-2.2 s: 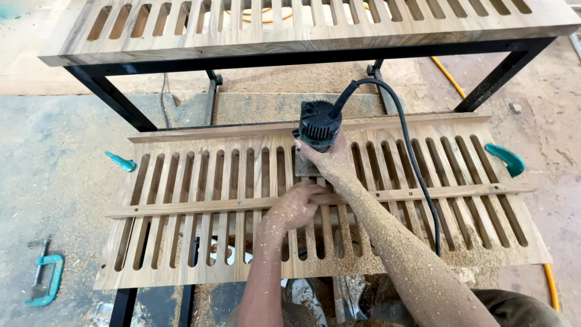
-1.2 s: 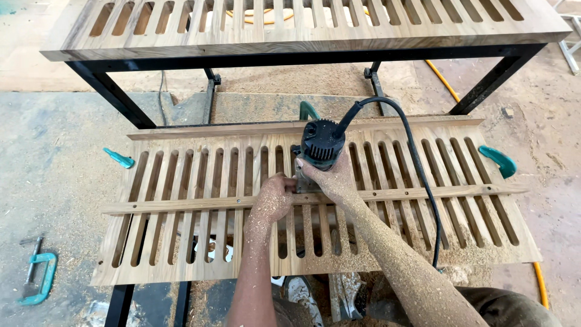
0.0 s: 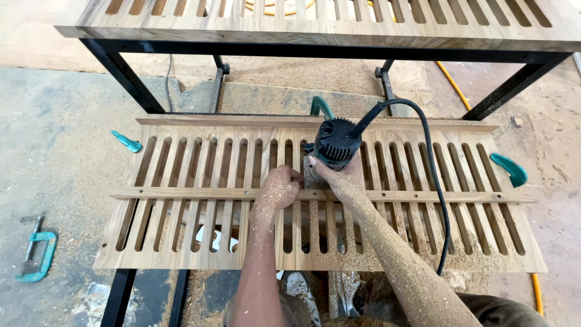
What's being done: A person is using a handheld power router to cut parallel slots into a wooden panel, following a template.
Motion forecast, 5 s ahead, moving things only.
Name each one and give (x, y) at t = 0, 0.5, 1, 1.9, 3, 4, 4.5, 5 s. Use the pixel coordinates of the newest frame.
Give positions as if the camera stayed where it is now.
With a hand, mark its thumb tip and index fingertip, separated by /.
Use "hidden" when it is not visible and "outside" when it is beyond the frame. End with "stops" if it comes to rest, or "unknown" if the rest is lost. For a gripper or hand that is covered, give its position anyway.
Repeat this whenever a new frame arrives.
black and teal corded trim router: (332, 153) (332, 153) (331, 154) (333, 137) (335, 121) (329, 132) (328, 149) (331, 153)
left hand: (297, 182)/(305, 183) (295, 177)/(304, 181) (293, 175)/(302, 177) (298, 182)/(311, 190) (314, 159)/(310, 155) (308, 166)/(309, 170) (297, 184)/(304, 184) (305, 189)/(305, 187)
right hand: (301, 163)/(330, 139) (306, 161)/(335, 135) (300, 163)/(326, 140) (303, 140)/(331, 120) (307, 126)/(327, 108) (304, 140)/(329, 118) (301, 157)/(330, 131) (301, 161)/(335, 138)

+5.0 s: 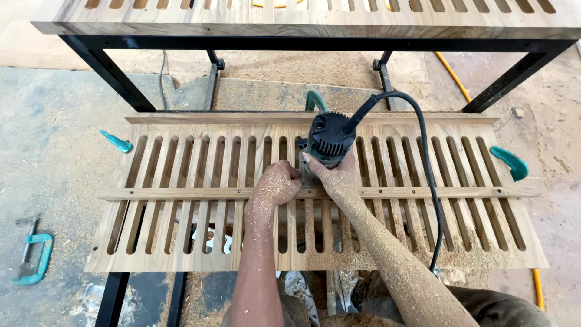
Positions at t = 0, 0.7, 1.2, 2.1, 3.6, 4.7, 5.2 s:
black and teal corded trim router: (327, 147) (324, 142) (322, 136) (323, 135) (324, 152) (326, 136) (324, 121)
left hand: (302, 184)/(302, 183) (305, 198)/(309, 196) (323, 208)/(326, 188) (325, 205)/(324, 199) (294, 184)/(302, 183) (297, 170)/(300, 166) (306, 162)/(301, 156)
right hand: (296, 156)/(331, 131) (301, 149)/(326, 123) (295, 149)/(318, 125) (300, 143)/(327, 120) (294, 162)/(323, 136) (295, 143)/(324, 121) (297, 129)/(318, 108)

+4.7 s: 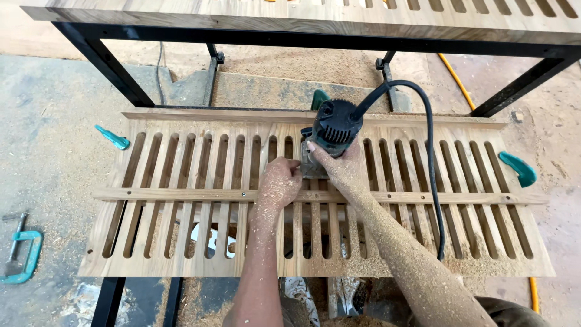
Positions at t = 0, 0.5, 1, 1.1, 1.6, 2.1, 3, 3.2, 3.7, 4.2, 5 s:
black and teal corded trim router: (331, 137) (329, 121) (329, 117) (326, 117) (323, 118) (326, 132) (346, 149) (345, 148) (331, 142) (327, 129) (326, 122)
left hand: (300, 171)/(303, 166) (308, 163)/(303, 156) (304, 158)/(301, 150) (303, 159)/(300, 150) (307, 159)/(306, 150) (309, 170)/(307, 172) (350, 133)/(352, 119) (359, 133)/(352, 117) (312, 180)/(301, 155) (312, 183)/(300, 157) (312, 175)/(301, 158)
right hand: (300, 144)/(329, 121) (302, 130)/(324, 108) (302, 124)/(325, 101) (304, 127)/(325, 102) (313, 128)/(336, 97) (312, 139)/(336, 110) (311, 161)/(337, 129) (312, 163)/(336, 135) (312, 149)/(332, 124) (307, 135)/(328, 111) (306, 120)/(326, 105)

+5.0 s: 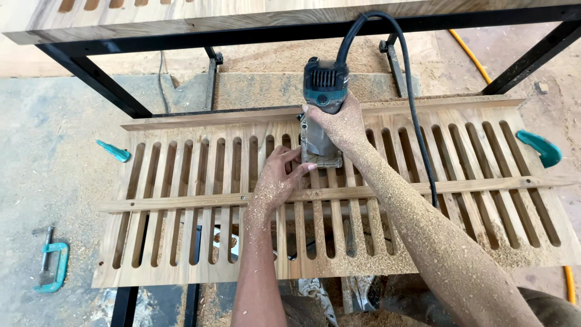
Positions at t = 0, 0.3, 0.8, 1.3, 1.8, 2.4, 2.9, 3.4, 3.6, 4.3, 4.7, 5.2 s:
black and teal corded trim router: (324, 109) (326, 109) (327, 109) (326, 102) (318, 107) (315, 115) (307, 119) (314, 117) (315, 116) (320, 126) stops
left hand: (313, 166)/(302, 149) (314, 166)/(302, 150) (315, 167)/(302, 150) (308, 167)/(292, 145) (303, 170)/(289, 149) (304, 173)/(293, 153) (273, 92)/(281, 78) (300, 72)/(316, 68) (277, 99)/(284, 97) (289, 176)/(296, 169) (294, 166)/(298, 166) (290, 169)/(296, 161)
right hand: (302, 110)/(323, 92) (302, 109)/(322, 95) (301, 109)/(323, 95) (296, 101)/(323, 83) (291, 109)/(319, 88) (289, 117)/(314, 95) (272, 128)/(300, 101) (282, 124)/(305, 97) (283, 125)/(307, 98) (286, 136)/(312, 111) (279, 143)/(314, 110) (284, 141)/(311, 114)

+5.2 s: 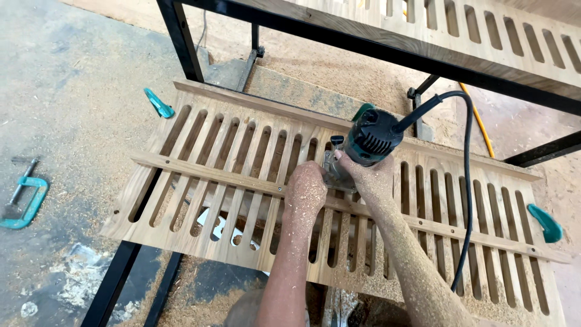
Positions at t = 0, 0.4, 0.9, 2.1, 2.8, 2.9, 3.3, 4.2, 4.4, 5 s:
black and teal corded trim router: (366, 148) (366, 146) (364, 146) (364, 145) (365, 143) (364, 142) (365, 139) (366, 131) stops
right hand: (329, 154)/(358, 136) (326, 151)/(357, 136) (329, 149)/(359, 133) (329, 145)/(360, 133) (328, 141)/(363, 128) (329, 141)/(361, 126) (330, 140)/(362, 125) (328, 133)/(357, 118) (329, 132)/(356, 118) (329, 128)/(360, 115)

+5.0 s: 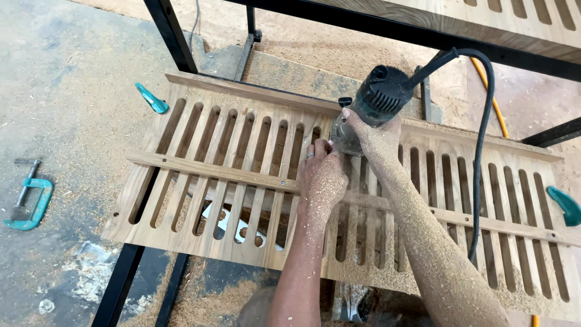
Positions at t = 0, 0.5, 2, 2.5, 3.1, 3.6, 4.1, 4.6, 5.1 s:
black and teal corded trim router: (372, 109) (376, 111) (368, 134) (371, 143) (373, 126) (367, 122) (366, 136) (365, 144) (364, 147)
left hand: (333, 171)/(335, 154) (337, 173)/(338, 149) (329, 177)/(334, 177) (332, 188)/(332, 186) (358, 206)/(363, 192) (321, 167)/(321, 155) (323, 170)/(329, 163) (323, 174)/(330, 170) (323, 175)/(333, 172)
right hand: (333, 112)/(365, 96) (340, 112)/(374, 97) (329, 139)/(360, 123) (334, 145)/(370, 126) (346, 129)/(380, 110) (341, 125)/(364, 109) (336, 138)/(366, 123) (332, 144)/(363, 128) (334, 153)/(359, 137)

